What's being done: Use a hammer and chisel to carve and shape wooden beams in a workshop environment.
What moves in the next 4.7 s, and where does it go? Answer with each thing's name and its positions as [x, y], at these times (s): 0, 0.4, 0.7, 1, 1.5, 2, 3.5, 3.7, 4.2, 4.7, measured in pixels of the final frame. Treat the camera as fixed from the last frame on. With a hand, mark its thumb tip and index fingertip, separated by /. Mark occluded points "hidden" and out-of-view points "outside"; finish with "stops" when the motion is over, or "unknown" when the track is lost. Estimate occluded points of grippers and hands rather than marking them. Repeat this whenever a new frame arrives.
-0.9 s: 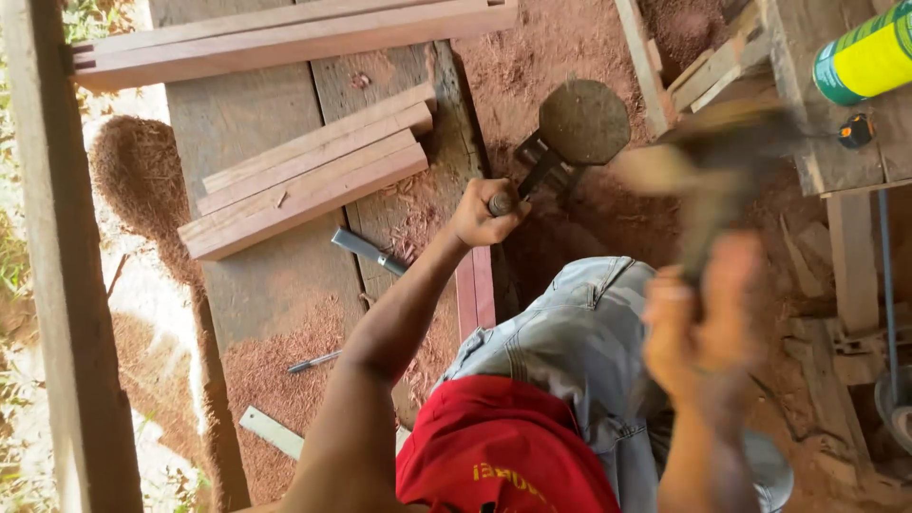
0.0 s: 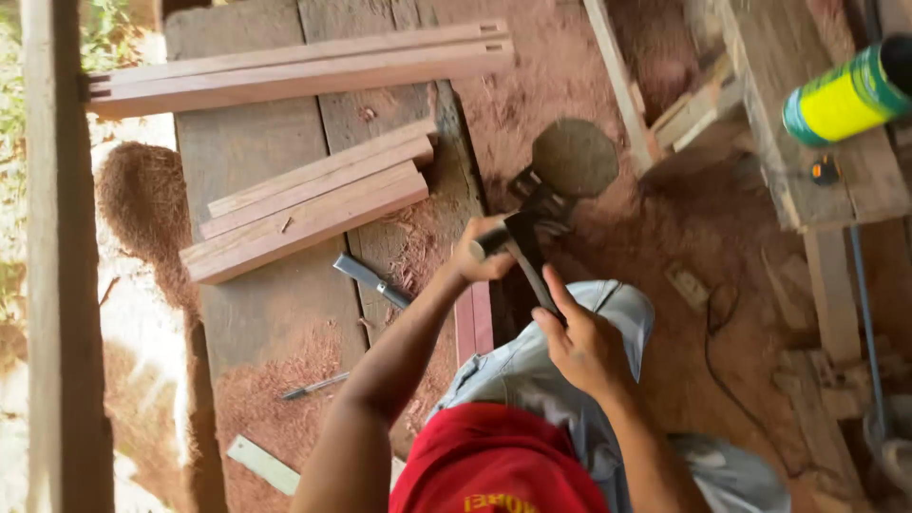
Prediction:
claw hammer with dark handle: [533, 268] [612, 288] [602, 289] [598, 287] [598, 286] [605, 284] [740, 288] [543, 259] [608, 295] [606, 301]
chisel with round wooden handle: [484, 249] [511, 283] [470, 142] [479, 171] [468, 212] [474, 213] [505, 231] [492, 238] [494, 200] [505, 294]
left hand: [517, 238]/[523, 214] [540, 274]/[515, 279] [493, 103]/[491, 120] [489, 115]/[487, 121] [498, 207]/[482, 198] [506, 204]/[490, 211] [534, 226]/[505, 232] [519, 237]/[513, 222] [526, 188]/[511, 201] [537, 300]/[515, 296]
right hand: [546, 301]/[555, 260] [598, 305]/[624, 276] [591, 301]/[614, 276] [588, 305]/[610, 277] [586, 301]/[610, 275] [591, 301]/[617, 272] [625, 294]/[631, 269] [552, 313]/[565, 270] [597, 315]/[620, 285] [597, 317]/[619, 286]

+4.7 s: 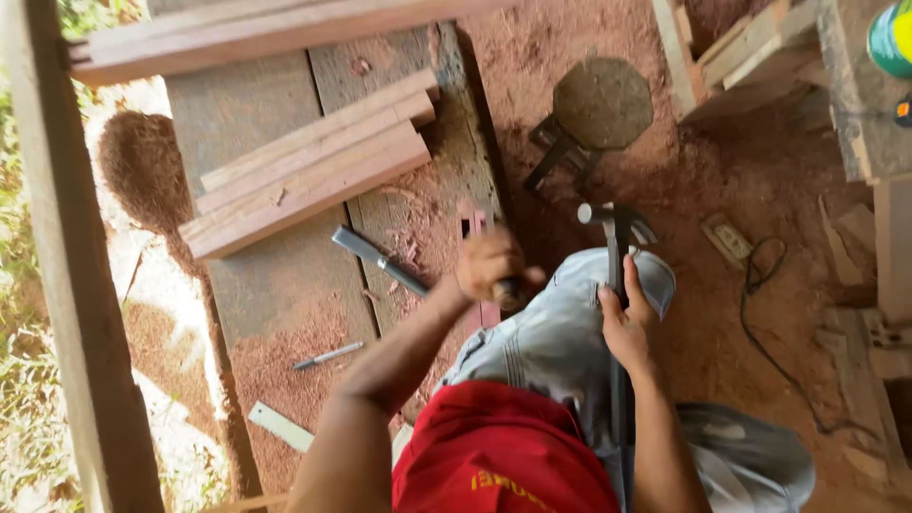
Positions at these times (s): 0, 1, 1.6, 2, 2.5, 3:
claw hammer with dark handle: [617, 271] [626, 259] [487, 253] [675, 230] [753, 300] [596, 257]
chisel with round wooden handle: [499, 274] [432, 205] [454, 237] [477, 228] [480, 217] [468, 147]
left hand: [533, 280]/[509, 275] [451, 194]/[439, 210] [493, 235]/[487, 220] [508, 218]/[490, 218] [504, 208]/[486, 216] [481, 96]/[478, 111]
right hand: [606, 288]/[631, 254] [609, 280]/[637, 246] [518, 305]/[509, 253] [600, 302]/[622, 282] [615, 292]/[641, 251] [583, 285]/[602, 244]

